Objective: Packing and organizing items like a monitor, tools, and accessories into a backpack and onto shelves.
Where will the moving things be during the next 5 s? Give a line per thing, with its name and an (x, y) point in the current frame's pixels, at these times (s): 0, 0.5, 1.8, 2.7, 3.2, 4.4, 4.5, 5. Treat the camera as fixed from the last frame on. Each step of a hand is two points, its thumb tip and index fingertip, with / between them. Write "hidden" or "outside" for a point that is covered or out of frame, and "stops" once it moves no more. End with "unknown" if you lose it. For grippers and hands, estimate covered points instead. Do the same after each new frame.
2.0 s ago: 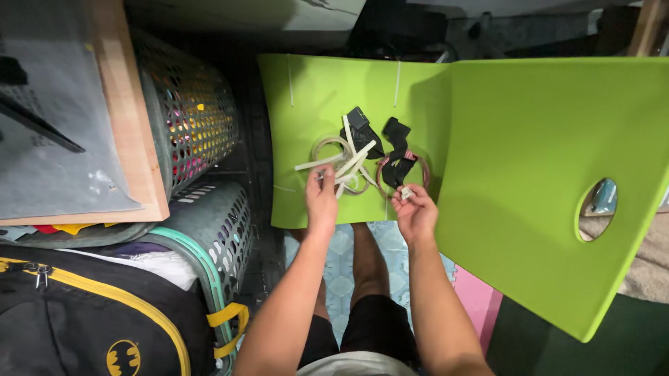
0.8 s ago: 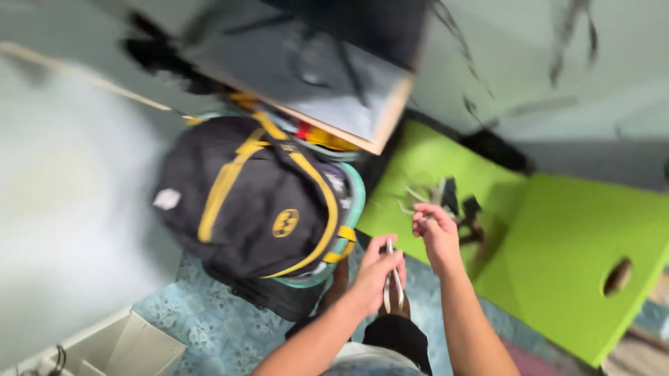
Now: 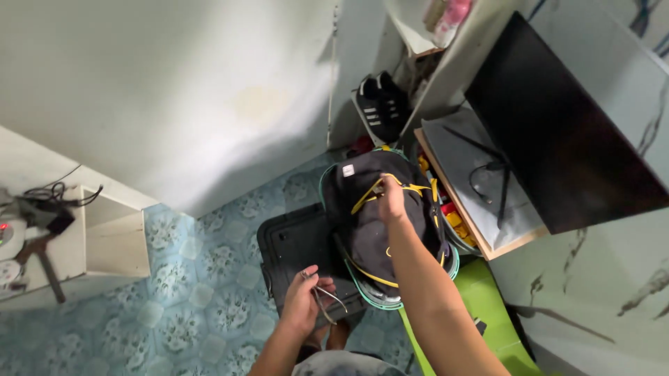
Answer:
metal nippers: (325, 299) (305, 272) (222, 188) (271, 134) (304, 158) (385, 95) (384, 105) (415, 90)
left hand: (314, 277)/(316, 268) (296, 255)/(298, 246) (220, 174)/(234, 175) (271, 107)/(281, 125) (308, 139)/(312, 143) outside outside (409, 18)/(415, 38)
right hand: (384, 175)/(380, 176) (365, 190)/(362, 185) (205, 209)/(217, 200) (256, 149)/(267, 145) (284, 167)/(293, 170) (391, 111)/(381, 105) (392, 121)/(381, 115) (417, 102)/(409, 93)

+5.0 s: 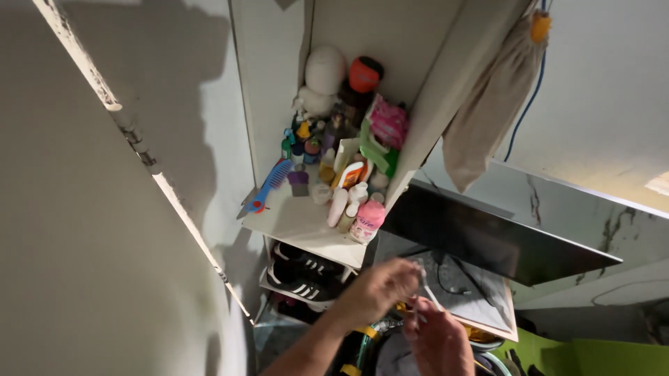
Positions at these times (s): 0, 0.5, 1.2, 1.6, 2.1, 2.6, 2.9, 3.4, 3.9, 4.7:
metal nippers: (426, 292) (472, 223) (587, 44) (566, 36) (551, 26) (570, 20) (589, 82) (511, 314) outside hidden
beige drawstring pouch: (495, 102) (495, 102) (443, 125) (448, 123) (456, 132) (470, 161) (451, 186) (427, 329) outside (425, 303)
left hand: (410, 274)/(418, 276) (416, 163)/(416, 137) (468, 91)/(478, 58) (475, 82)/(480, 61) (494, 97)/(500, 83) (490, 110)/(504, 100) (496, 147)/(507, 140) (405, 355)/(431, 348) outside (411, 321)/(441, 298)
right hand: (449, 310)/(425, 300) (503, 247)/(479, 231) (612, 48)/(614, 42) (585, 40)/(591, 27) (541, 43)/(553, 28) outside (598, 69)/(629, 39) (531, 328)/(532, 291) outside (468, 263)/(464, 261)

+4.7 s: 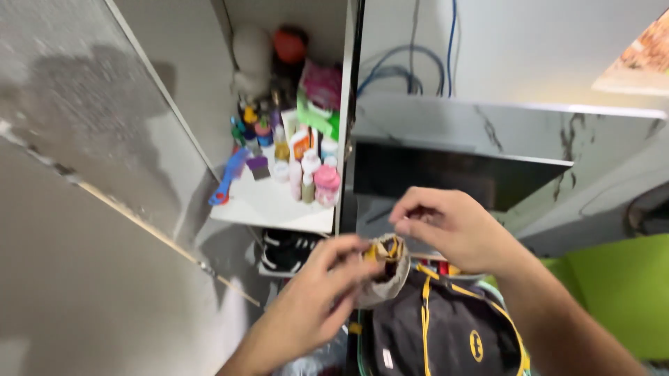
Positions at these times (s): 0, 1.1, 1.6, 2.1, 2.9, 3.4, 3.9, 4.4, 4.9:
beige drawstring pouch: (382, 274) (371, 77) (377, 74) (376, 82) (383, 79) (391, 102) (407, 147) stops
left hand: (353, 296)/(375, 268) (359, 8)/outside outside (347, 1)/outside outside (360, 89)/(343, 73) (360, 226)/(352, 197) (429, 373)/(441, 363) outside
right hand: (408, 226)/(404, 225) outside outside outside outside (397, 25)/outside (434, 163)/(442, 122) outside outside

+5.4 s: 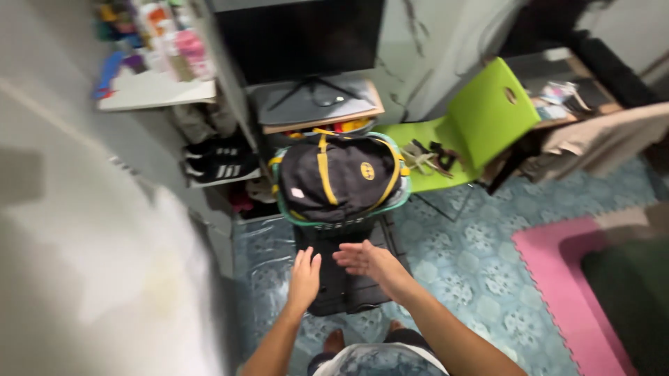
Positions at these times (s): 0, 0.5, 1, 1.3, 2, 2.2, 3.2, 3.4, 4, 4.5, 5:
bunch of cream sticks: (420, 160) (420, 160) (420, 160) (420, 160) (420, 160) (409, 146) (409, 145) (396, 163) stops
wide roll of clear tape: hidden (397, 153) (397, 153) (397, 153) (397, 153) (397, 153) (397, 153) (397, 153) (400, 171) (399, 179) (399, 172)
thin roll of tape: hidden hidden hidden (408, 178) (408, 178) (408, 178) (408, 178) (408, 178) (408, 178) (413, 169) (401, 191)
left hand: (318, 257)/(309, 244) (467, 216)/(490, 221) (469, 174)/(472, 177) (434, 159)/(435, 162) (425, 153)/(419, 157) (421, 145)/(408, 148) (413, 137)/(414, 138) (401, 151)/(405, 155) (407, 147)/(402, 154) (402, 153)/(398, 157) (407, 148)/(403, 153)
right hand: (368, 241)/(341, 247) (487, 227)/(476, 203) (486, 197)/(481, 192) (465, 176)/(460, 174) (422, 137)/(420, 128) (424, 136)/(423, 131) (423, 135)/(423, 139) (420, 141)/(413, 140) (417, 138)/(414, 134) (416, 132)/(414, 119) (412, 142)/(404, 126)

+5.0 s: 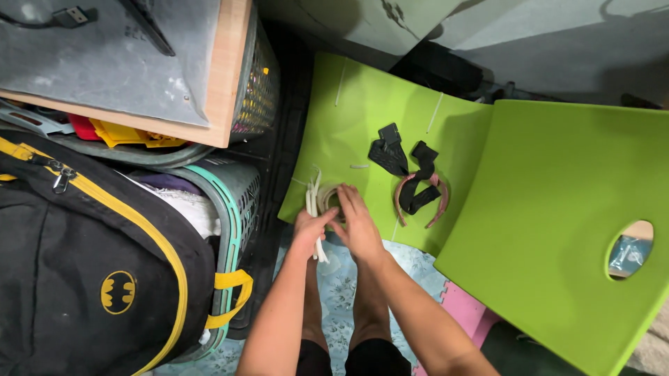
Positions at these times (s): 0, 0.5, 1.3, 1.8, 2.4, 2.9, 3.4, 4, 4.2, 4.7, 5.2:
bunch of cream sticks: (315, 209) (321, 213) (236, 275) outside outside outside outside outside outside outside outside
wide roll of clear tape: (332, 203) (341, 205) (274, 277) outside outside outside outside hidden outside outside hidden
left hand: (336, 209)/(328, 208) (333, 216)/(330, 220) outside/(168, 366) outside outside outside outside unknown
right hand: (332, 222)/(340, 188) (360, 177)/(362, 169) (209, 363)/(229, 325) outside outside unknown

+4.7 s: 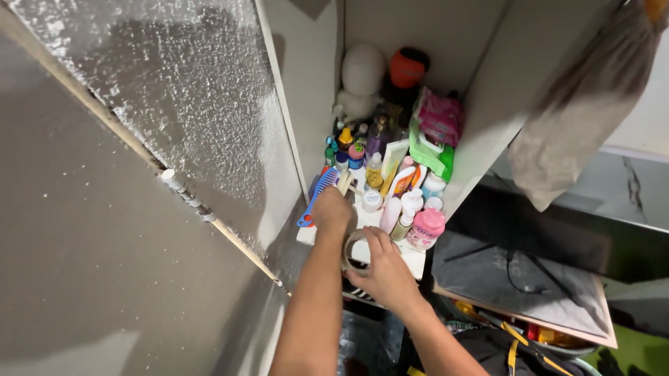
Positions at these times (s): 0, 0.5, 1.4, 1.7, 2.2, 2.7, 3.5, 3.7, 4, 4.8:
bunch of cream sticks: (343, 185) (340, 182) (350, 182) (355, 178) (347, 178) (344, 163) (312, 209) (308, 214) (309, 218) (293, 219)
wide roll of clear tape: (361, 251) (362, 246) (360, 225) (361, 223) (362, 219) (364, 216) (352, 217) stops
blue comb: (320, 194) (320, 194) (320, 194) (320, 194) (320, 194) (320, 194) (320, 194) (343, 187) (342, 187) (333, 195)
red comb: hidden hidden hidden hidden hidden hidden (334, 180) (337, 180) (346, 187) (319, 207)
small purple comb: hidden hidden hidden hidden hidden hidden hidden (319, 195) (326, 205) (318, 221)
left hand: (350, 200)/(337, 199) (349, 193)/(338, 197) (354, 196)/(342, 189) (352, 181)/(349, 175) (348, 179)/(347, 176) (340, 180)/(332, 172) (321, 222)/(305, 218) (320, 224)/(304, 222) (318, 228)/(306, 224) (309, 226)/(302, 222)
right hand: (351, 274)/(367, 229) (350, 272)/(367, 225) (348, 252)/(362, 206) (357, 240)/(369, 204) (363, 245)/(366, 217) (349, 231)/(362, 199) (337, 239)/(338, 227) (323, 246)/(317, 222) (322, 247)/(315, 225) (331, 237)/(326, 223)

